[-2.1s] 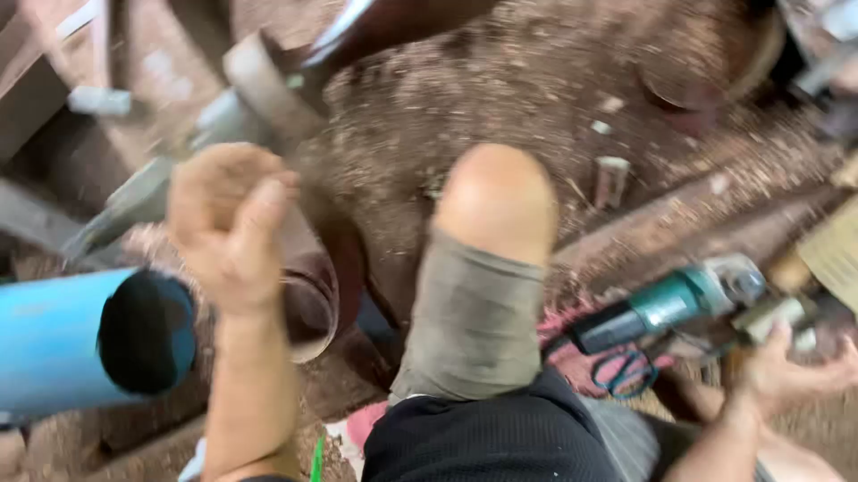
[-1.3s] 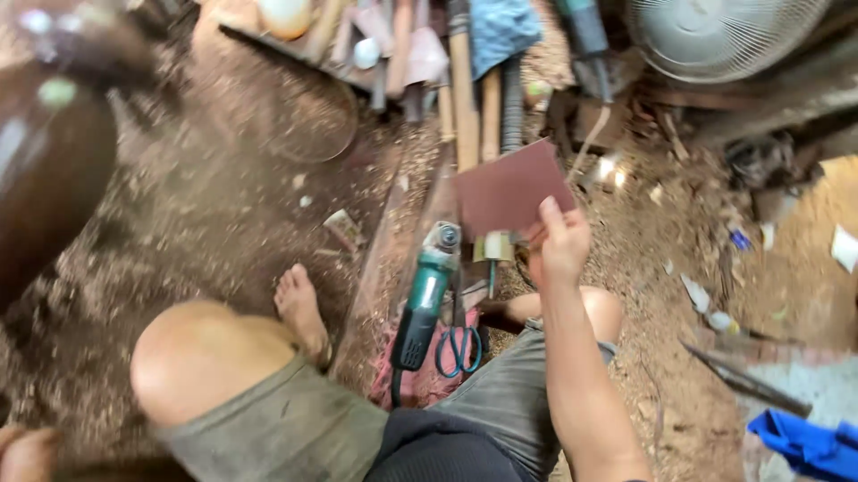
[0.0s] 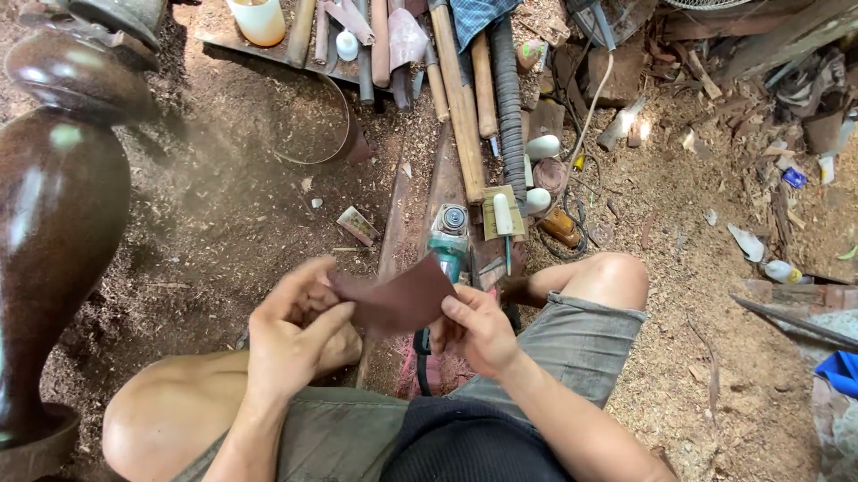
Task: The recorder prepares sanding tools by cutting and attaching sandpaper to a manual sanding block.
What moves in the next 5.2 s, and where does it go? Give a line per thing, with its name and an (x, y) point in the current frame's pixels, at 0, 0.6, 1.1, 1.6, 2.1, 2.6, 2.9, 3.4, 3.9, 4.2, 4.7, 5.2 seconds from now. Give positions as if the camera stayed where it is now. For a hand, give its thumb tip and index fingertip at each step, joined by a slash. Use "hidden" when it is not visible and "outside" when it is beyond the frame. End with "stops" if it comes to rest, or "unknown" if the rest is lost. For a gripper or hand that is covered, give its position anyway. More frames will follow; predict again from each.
maroon sandpaper sheet with yellow printed backing: (395, 299) (385, 282) (376, 308) (364, 309) (387, 270) (407, 260) (459, 307) (448, 309) (432, 296) (424, 297) (437, 289) (437, 280)
white cylindrical sanding block: (543, 147) (543, 147) (543, 147) (543, 147) (524, 167) (489, 223) (423, 299) (411, 290) (399, 271) (399, 273) (429, 298) (432, 310)
left hand: (346, 308)/(329, 263) (312, 295)/(342, 255) (343, 324)/(346, 282) (338, 326)/(334, 301) (352, 297)/(354, 288) (378, 277)/(375, 269) (403, 275)/(403, 288) (429, 310)/(406, 271) (402, 277)/(386, 253) (405, 277)/(393, 255) (451, 334)/(416, 266) (452, 326)/(425, 295)
right hand: (451, 300)/(438, 306) (425, 329)/(419, 313) (441, 314)/(445, 287) (460, 263)/(453, 261) (523, 183)/(537, 150) (511, 225)/(494, 186) (450, 301)/(426, 261) (436, 303)/(411, 270) (456, 309)/(426, 242) (454, 308)/(444, 284) (450, 322)/(476, 276) (452, 337)/(432, 289)

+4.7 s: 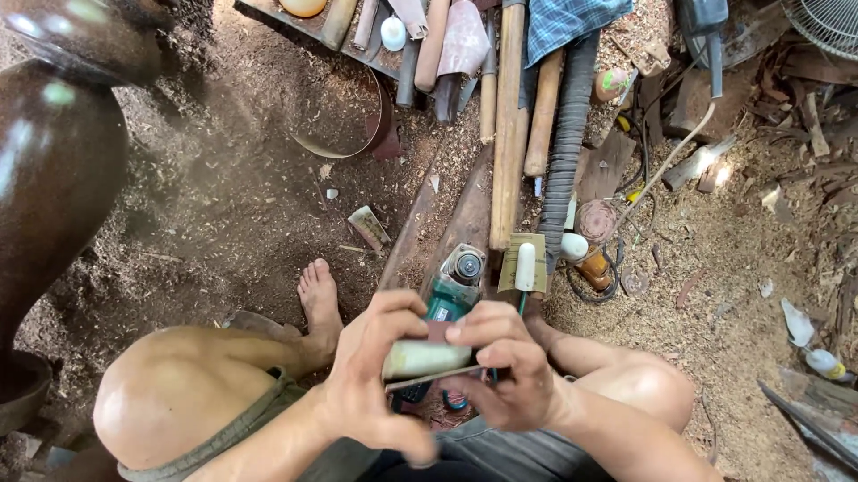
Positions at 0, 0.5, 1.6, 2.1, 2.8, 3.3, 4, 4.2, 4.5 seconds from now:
maroon sandpaper sheet with yellow printed backing: (432, 372) (430, 377) (446, 369) (433, 370) (448, 384) (472, 369) (467, 362) (457, 372) (465, 383)
white cylindrical sanding block: (426, 359) (426, 374) hidden (437, 365) (441, 383) (464, 378) (459, 366) (451, 375) (472, 380)
left hand: (437, 416)/(420, 324) (442, 401)/(418, 369) (437, 382)/(431, 360) (413, 390)/(407, 366) (463, 451)/(445, 351) (461, 395)/(485, 343) (475, 410)/(469, 336) (461, 387)/(457, 354) (447, 401)/(446, 372)
right hand: (445, 381)/(485, 352) (439, 414)/(429, 358) (428, 400)/(435, 358) (431, 411)/(443, 379) (478, 381)/(483, 367) (515, 339)/(505, 329) (493, 349)/(505, 338) (478, 374)/(493, 359) (462, 414)/(476, 372)

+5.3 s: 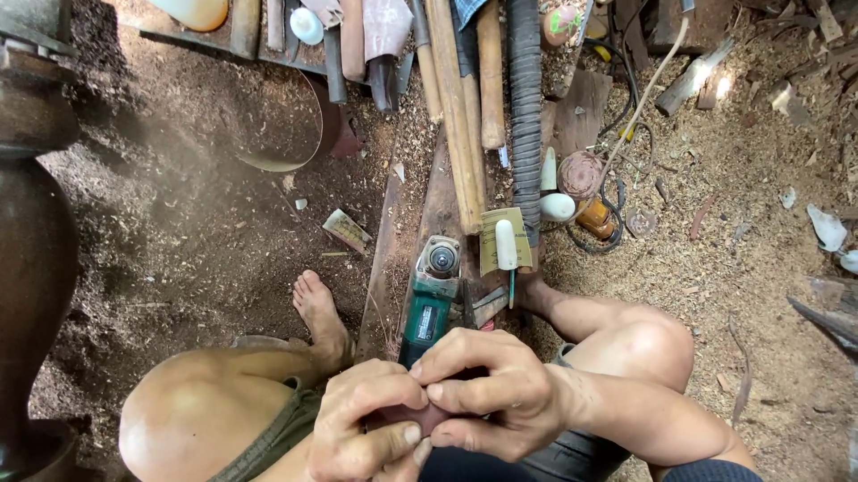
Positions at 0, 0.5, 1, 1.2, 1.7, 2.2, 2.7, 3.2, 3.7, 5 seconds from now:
maroon sandpaper sheet with yellow printed backing: (413, 415) (426, 389) (420, 393) (412, 390) (396, 412) outside outside outside (311, 428) outside
white cylindrical sanding block: (422, 397) (423, 391) (410, 394) (404, 395) (382, 412) outside outside outside (319, 422) (356, 481)
teal-handled scissors: (480, 389) (480, 389) (480, 389) (480, 389) (480, 389) (480, 389) (480, 389) (496, 323) (492, 320) (405, 449)
left hand: (439, 426)/(410, 428) (417, 418)/(396, 403) (433, 389)/(416, 383) (432, 409)/(393, 352) (390, 475)/(362, 429) outside outside (363, 476)/(338, 456) (349, 437)/(325, 397) (373, 467)/(344, 450)
right hand: (438, 440)/(434, 401) (439, 425)/(433, 385) (452, 389)/(438, 363) (440, 393)/(430, 374) (421, 409)/(435, 387) outside/(372, 463) outside (501, 335)/(522, 312) (488, 346)/(513, 307) outside/(410, 425)

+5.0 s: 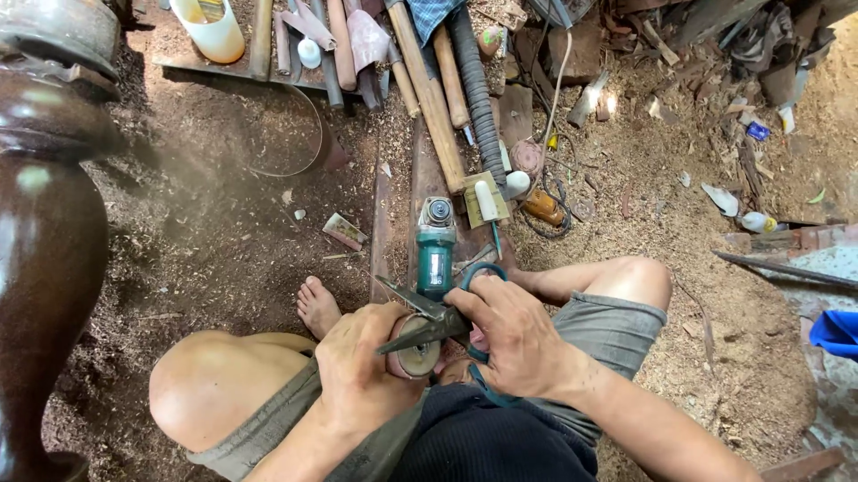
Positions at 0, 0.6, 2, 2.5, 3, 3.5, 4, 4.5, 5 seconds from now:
maroon sandpaper sheet with yellow printed backing: (409, 352) (410, 391) (418, 398) (391, 359) (396, 371) (352, 336) (306, 361) (323, 347) (320, 322)
white cylindrical sanding block: (417, 348) (420, 390) (428, 400) (405, 361) (404, 373) (348, 336) (291, 350) (308, 335) (305, 316)
teal-handled scissors: (449, 324) (477, 337) (501, 322) (458, 356) (453, 353) (506, 295) (455, 328) (445, 325) (445, 325)
left hand: (426, 346)/(406, 309) (432, 395)/(425, 345) (432, 427)/(446, 362) (403, 326)/(381, 315) (419, 335)/(389, 319) (399, 343)/(372, 301) (311, 387)/(311, 324) (321, 368)/(291, 264) (337, 337)/(296, 266)
right hand: (439, 375)/(450, 296) (498, 343)/(481, 306) (493, 361)/(505, 302) (434, 421)/(462, 328) (422, 430)/(459, 334) (475, 326)/(507, 283) (452, 347)/(466, 308) (345, 416)/(373, 325) (343, 363)/(357, 302)

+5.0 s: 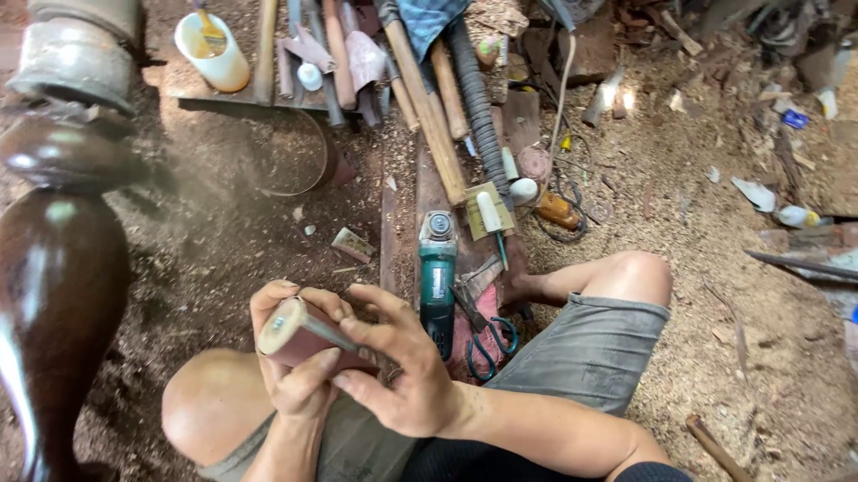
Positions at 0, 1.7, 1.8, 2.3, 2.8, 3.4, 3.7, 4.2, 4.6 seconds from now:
maroon sandpaper sheet with yellow printed backing: (319, 343) (473, 167) stops
white cylindrical sanding block: (308, 336) (462, 159) stops
dusty brown sandpaper sheet: hidden outside outside outside outside (116, 462) (331, 321) (318, 313) (353, 265)
left hand: (335, 358)/(294, 289) outside outside outside outside (60, 437)/(13, 441) (274, 318)/(254, 292) (275, 329)/(267, 316) (301, 289)/(291, 271)
right hand: (341, 384)/(350, 325) (500, 120)/(509, 109) (487, 141)/(489, 127) (457, 222)/(452, 220) (469, 233)/(465, 232) (359, 376)/(328, 314) (402, 328)/(377, 295) (530, 185)/(539, 159) (522, 213)/(531, 189)

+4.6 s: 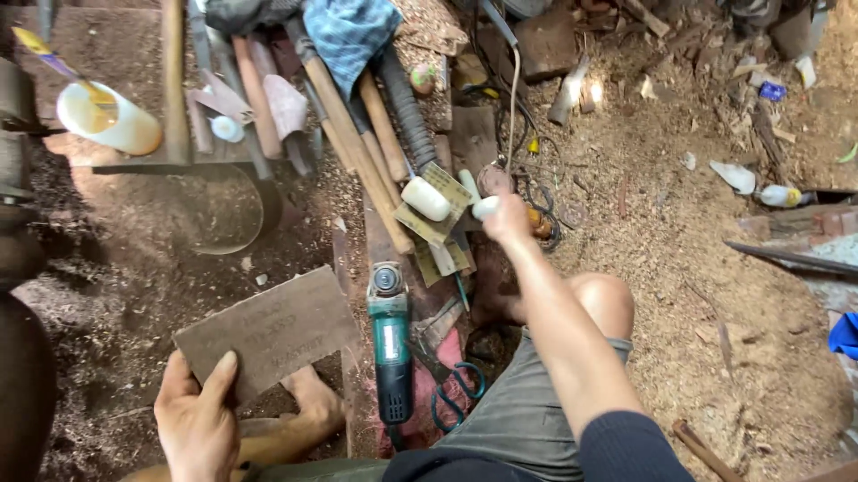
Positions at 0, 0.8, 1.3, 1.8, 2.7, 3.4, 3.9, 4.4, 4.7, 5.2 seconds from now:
dusty brown sandpaper sheet: (268, 335) outside hidden outside (187, 366) (287, 367) (324, 364) (324, 366) (331, 367) (318, 360)
white rounded sanding block: (487, 209) outside outside (241, 394) (280, 386) (314, 386) (342, 390) (348, 399) (361, 401) (350, 391)
left hand: (226, 358)/(216, 338) outside outside (247, 445)/(220, 352) (316, 392)/(267, 350) (330, 415)/(301, 353) (361, 423)/(339, 368) (377, 441)/(349, 357) (392, 429)/(364, 338) (376, 403)/(358, 346)
right hand: (485, 220)/(492, 193) outside outside (279, 452)/(258, 324) (324, 391)/(317, 321) (369, 368)/(341, 338) (417, 391)/(359, 343) (384, 410)/(378, 372) (403, 410)/(401, 372) (385, 413)/(381, 362)

